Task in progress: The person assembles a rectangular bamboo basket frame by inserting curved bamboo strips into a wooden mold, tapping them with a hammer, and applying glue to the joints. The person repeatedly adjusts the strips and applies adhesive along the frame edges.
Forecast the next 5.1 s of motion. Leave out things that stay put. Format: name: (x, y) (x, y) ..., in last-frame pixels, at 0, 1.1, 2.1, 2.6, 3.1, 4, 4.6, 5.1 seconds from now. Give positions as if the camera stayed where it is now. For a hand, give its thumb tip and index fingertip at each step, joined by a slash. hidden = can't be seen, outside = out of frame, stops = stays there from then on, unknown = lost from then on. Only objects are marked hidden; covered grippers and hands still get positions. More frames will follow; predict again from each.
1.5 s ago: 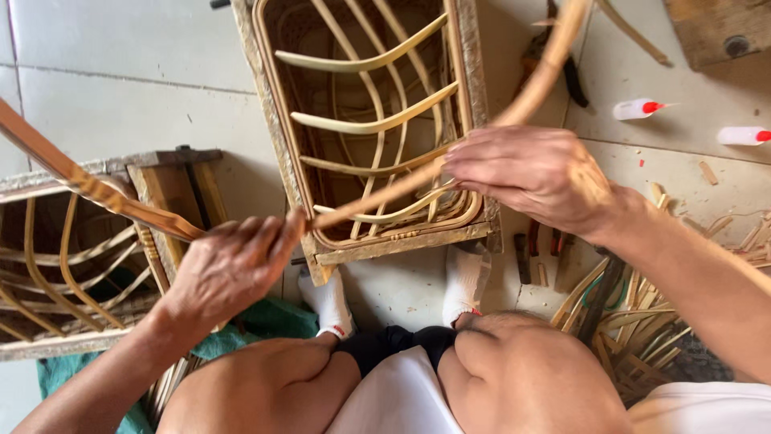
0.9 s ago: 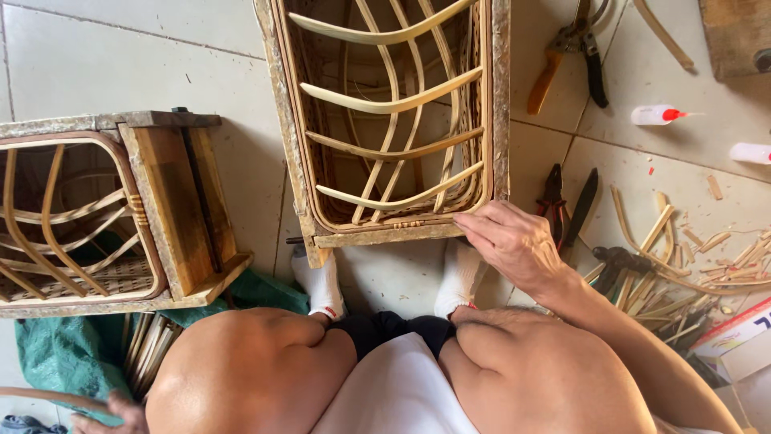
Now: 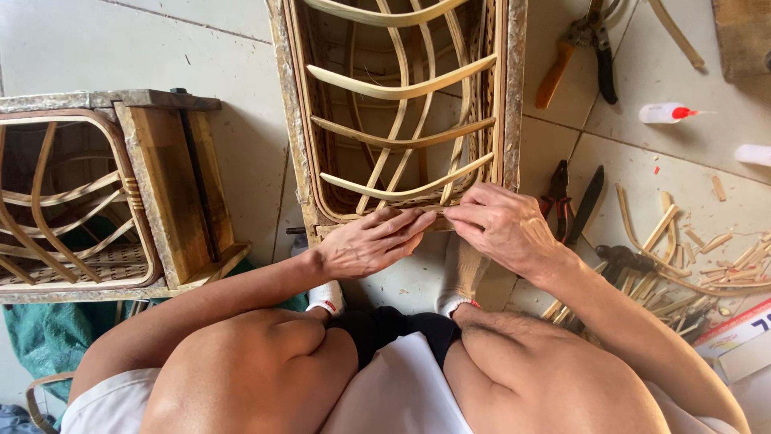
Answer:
white glue bottle with red cap: (664, 113) (664, 113) (664, 113) (664, 113) (642, 142) (514, 223) stops
left hand: (399, 243)/(422, 227) (404, 240)/(413, 220) (406, 240)/(422, 230) (394, 236)/(439, 217) (411, 228)/(443, 202) (405, 232)/(435, 205) stops
right hand: (453, 221)/(449, 212) (473, 209)/(471, 205) (465, 215)/(462, 208) (666, 135)/(723, 131) (619, 155)/(639, 141) (516, 236)/(518, 204) stops

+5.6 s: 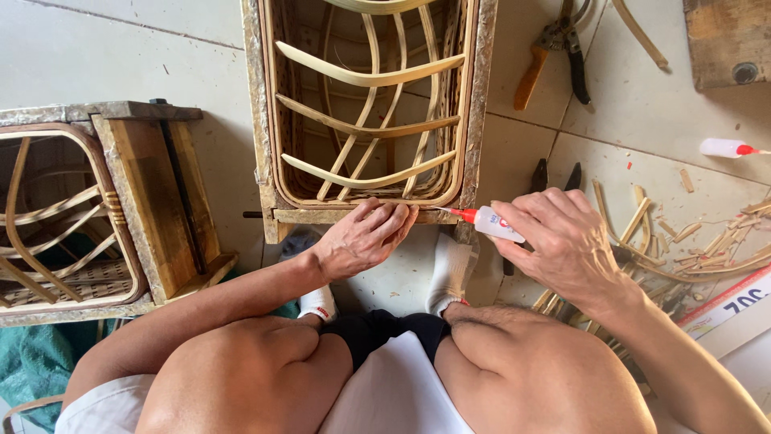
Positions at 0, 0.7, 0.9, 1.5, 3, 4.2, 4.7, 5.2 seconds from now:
white glue bottle with red cap: (495, 223) (478, 227) (473, 228) (524, 199) (479, 222) (486, 161) (486, 154) (490, 104)
right hand: (501, 237)/(500, 205) (481, 238)/(481, 210) (479, 239)/(480, 214) (531, 214)/(526, 182) (485, 220)/(478, 234) (493, 154)/(480, 169) (495, 145)/(481, 164) (500, 90)/(483, 111)

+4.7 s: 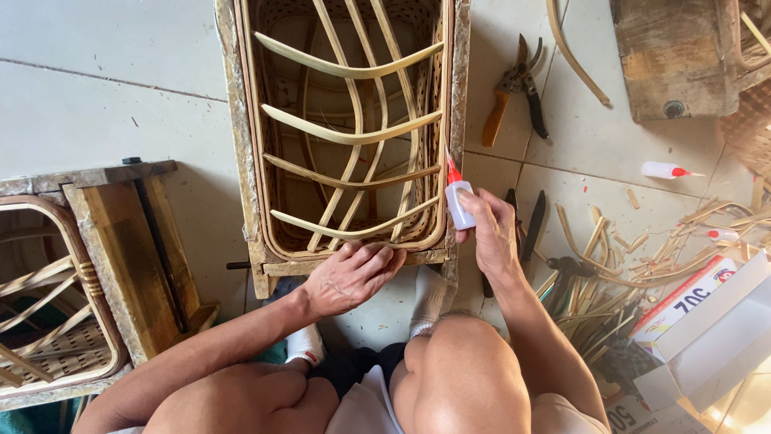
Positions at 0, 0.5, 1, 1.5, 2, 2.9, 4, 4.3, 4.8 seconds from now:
white glue bottle with red cap: (459, 201) (459, 157) (461, 158) (464, 112) (461, 116) (482, 54) outside outside outside
left hand: (379, 278)/(401, 254) (378, 279)/(399, 257) (377, 279)/(395, 261) (388, 277)/(395, 264) (394, 276)/(392, 259) (283, 199)/(226, 163) (285, 196)/(228, 161) (281, 196)/(228, 161) (278, 198)/(225, 165)
right hand: (467, 196)/(455, 210) (468, 148)/(453, 163) (468, 153)/(456, 169) (471, 101)/(463, 126) (468, 103)/(461, 125) (473, 58)/(480, 63) outside outside outside

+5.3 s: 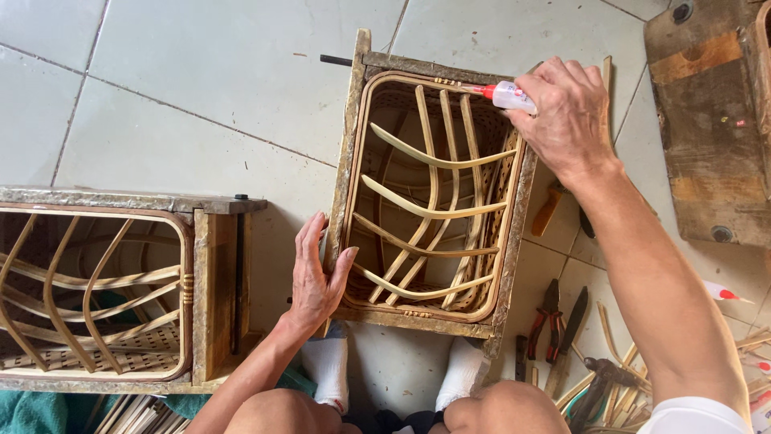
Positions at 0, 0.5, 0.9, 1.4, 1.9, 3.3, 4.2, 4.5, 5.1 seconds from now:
white glue bottle with red cap: (512, 98) (479, 87) (470, 85) (453, 77) (434, 64) (382, 50) (395, 7) (372, 65) (348, 87)
wooden mold holding a bamboo basket: (434, 199) (434, 199) (434, 199) (434, 199) (434, 199) (406, 169) (402, 163) (398, 164) (395, 162)
left hand: (351, 251)/(319, 217) (350, 251)/(316, 216) (349, 251)/(314, 215) (351, 252)/(314, 214) (352, 253)/(314, 213) (298, 214)/(282, 194) (302, 214)/(282, 194) (300, 219)/(278, 191) (299, 222)/(270, 188)
right hand: (509, 109)/(520, 92) (476, 100)/(486, 82) (463, 103)/(475, 83) (448, 89)/(459, 75) (441, 70)/(439, 54) (394, 37)/(389, 32) outside (373, 51)/(373, 41) (360, 70)/(342, 67)

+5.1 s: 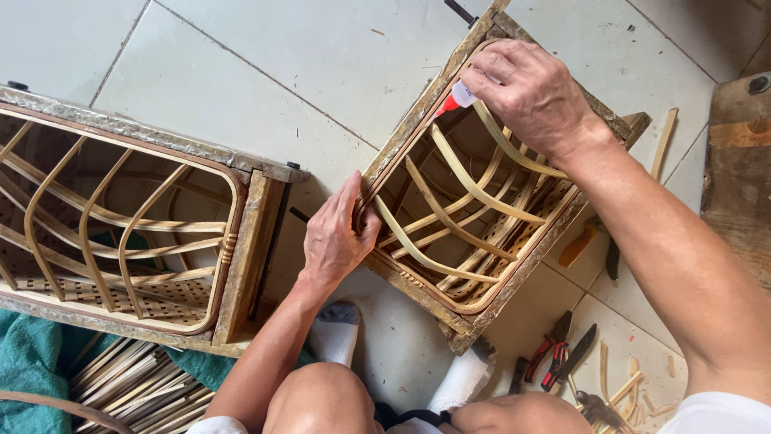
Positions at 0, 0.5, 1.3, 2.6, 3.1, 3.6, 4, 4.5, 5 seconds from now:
white glue bottle with red cap: (465, 93) (448, 119) (432, 140) (392, 172) (436, 200) (427, 277) (430, 278) (451, 293) (475, 306)
left hand: (368, 212)/(354, 171) (320, 180)/(325, 154) (316, 174)/(326, 152) (317, 169)/(331, 147) (325, 171)/(342, 148) (327, 183)/(343, 159) stops
right hand: (483, 80)/(468, 72) (461, 106)/(453, 94) (442, 127)/(433, 117) (403, 164)/(388, 154) (435, 216)/(435, 191) (421, 287)/(437, 270) (423, 288)/(442, 274) (443, 301)/(461, 289) (465, 316)/(483, 304)

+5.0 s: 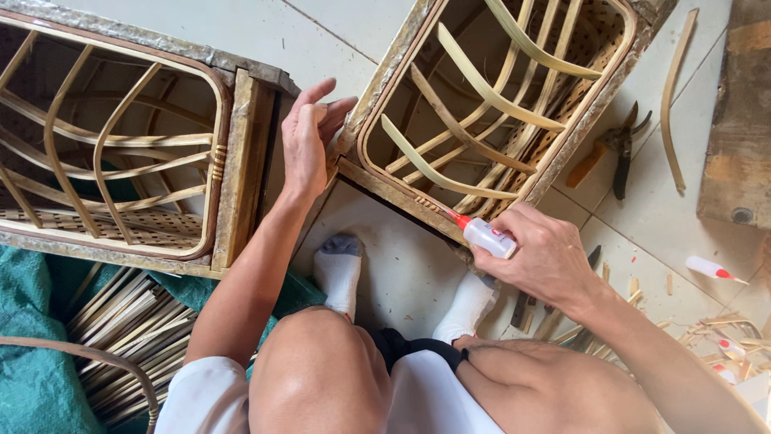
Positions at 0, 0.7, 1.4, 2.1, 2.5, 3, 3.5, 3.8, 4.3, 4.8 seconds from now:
white glue bottle with red cap: (487, 236) (509, 250) (546, 267) (550, 259) (514, 251) (503, 245) (479, 236) (457, 224) (444, 214) (427, 207)
right hand: (477, 247)/(496, 234) (501, 260)/(518, 247) (541, 279)/(551, 261) (553, 271)/(559, 252) (508, 264)/(521, 245) (496, 254)/(508, 239) (472, 246)/(491, 232) (451, 232)/(471, 221) (435, 223)/(458, 212) (419, 216)/(441, 205)

